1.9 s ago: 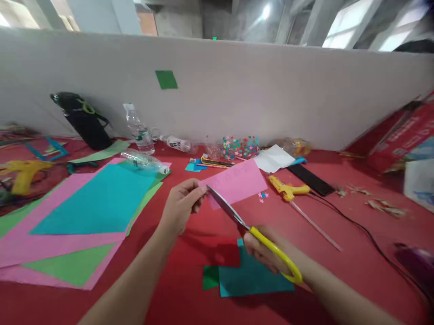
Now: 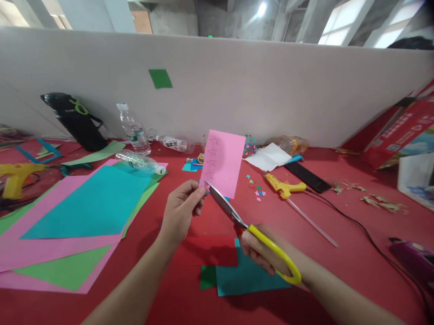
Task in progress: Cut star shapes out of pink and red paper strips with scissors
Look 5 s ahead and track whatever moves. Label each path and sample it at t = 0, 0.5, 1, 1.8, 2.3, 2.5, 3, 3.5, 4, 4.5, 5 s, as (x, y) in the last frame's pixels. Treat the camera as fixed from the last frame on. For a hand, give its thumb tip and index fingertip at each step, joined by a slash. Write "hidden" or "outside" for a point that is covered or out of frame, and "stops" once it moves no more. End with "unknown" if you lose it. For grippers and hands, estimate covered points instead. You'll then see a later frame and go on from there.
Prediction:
yellow-handled scissors: (248, 228) hidden hidden (247, 228) (247, 228) (248, 228) (269, 214) (287, 192) (252, 209) (260, 207) (260, 206)
pink paper sheet with drawn stars: (223, 162) (220, 163) (220, 162) (224, 165) (230, 170) (229, 168) (227, 183) (240, 233) (235, 235) stops
left hand: (204, 188)/(203, 197) (205, 188)/(203, 199) (206, 189)/(204, 199) (207, 189)/(205, 200) (211, 193)/(208, 205) (212, 192)/(210, 204) (212, 198)/(208, 205) (221, 231)/(216, 234) (239, 230)/(238, 234) (241, 219)/(238, 224) (243, 217)/(237, 225)

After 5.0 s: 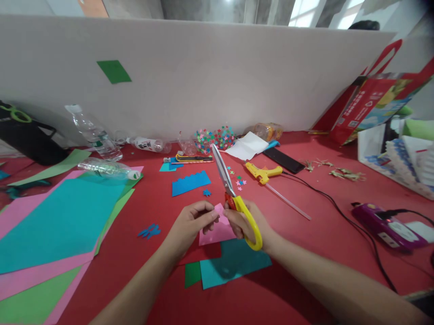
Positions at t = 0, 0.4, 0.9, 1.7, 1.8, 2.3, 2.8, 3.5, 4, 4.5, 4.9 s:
yellow-handled scissors: (235, 198) (228, 205) (222, 217) stops
small pink paper star cutout: hidden (196, 191) (182, 185) stops
left hand: (220, 212)/(215, 220) (194, 195)/(191, 199) (180, 190)/(180, 194) stops
right hand: (221, 210)/(228, 216) (217, 217)/(229, 222) (214, 232)/(233, 234) (216, 232)/(232, 237) (215, 231)/(232, 238) (217, 229)/(233, 235) (216, 224)/(232, 234) (213, 225)/(234, 234) stops

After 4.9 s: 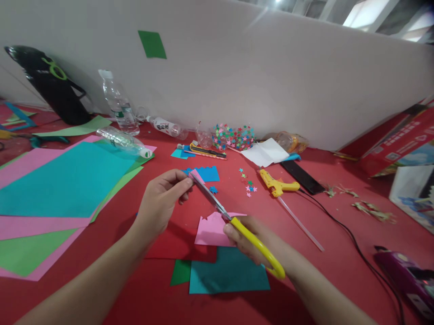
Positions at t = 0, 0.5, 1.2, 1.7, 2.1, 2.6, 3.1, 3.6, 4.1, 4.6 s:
yellow-handled scissors: (232, 220) (231, 219) (226, 218) (230, 220) (232, 221) (230, 221) (227, 226) stops
right hand: (216, 226)/(236, 241) (219, 226)/(236, 239) (215, 224)/(229, 240) (219, 229)/(231, 246) (220, 230)/(234, 243) (218, 231)/(230, 243) (210, 231)/(219, 251) (211, 232)/(220, 252) (213, 233)/(224, 249) (214, 234)/(228, 249)

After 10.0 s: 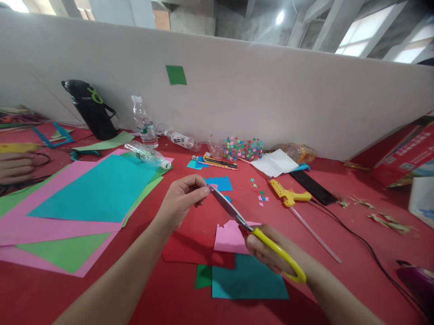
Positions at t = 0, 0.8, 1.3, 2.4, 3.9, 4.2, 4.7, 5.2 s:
yellow-handled scissors: (253, 231) (249, 231) (247, 231) (240, 232) (269, 198) (271, 199) (260, 202) (262, 208)
pink paper sheet with drawn stars: (233, 237) (233, 237) (233, 237) (233, 237) (233, 237) (237, 233) (235, 245) (229, 220)
small pink paper star cutout: (213, 187) (214, 183) (215, 182) (214, 187) (228, 197) stops
right hand: (240, 240)/(256, 251) (237, 238)/(248, 255) (233, 236)/(244, 255) (229, 235)/(240, 255) (259, 198)/(263, 212) (259, 197)/(263, 212) (249, 212)/(259, 221) (248, 216)/(253, 224)

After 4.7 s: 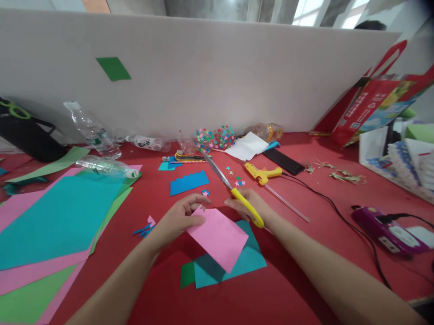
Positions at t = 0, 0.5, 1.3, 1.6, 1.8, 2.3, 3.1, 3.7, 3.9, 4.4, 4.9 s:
yellow-handled scissors: (232, 190) (233, 196) (253, 183) (238, 191) (229, 200) (226, 210) stops
pink paper sheet with drawn stars: (219, 237) (210, 215) (214, 196) (191, 184) (172, 176) (176, 178) stops
left hand: (205, 219)/(209, 203) (217, 213)/(219, 217) (210, 221)/(224, 213) (198, 195)/(200, 205) (180, 188)/(184, 198) (184, 190)/(192, 199) stops
right hand: (223, 204)/(234, 209) (221, 208)/(228, 214) (230, 193)/(236, 208) (224, 198)/(234, 209) (217, 210)/(228, 216) (214, 216)/(226, 229) (216, 216)/(225, 234) (216, 215)/(226, 232) stops

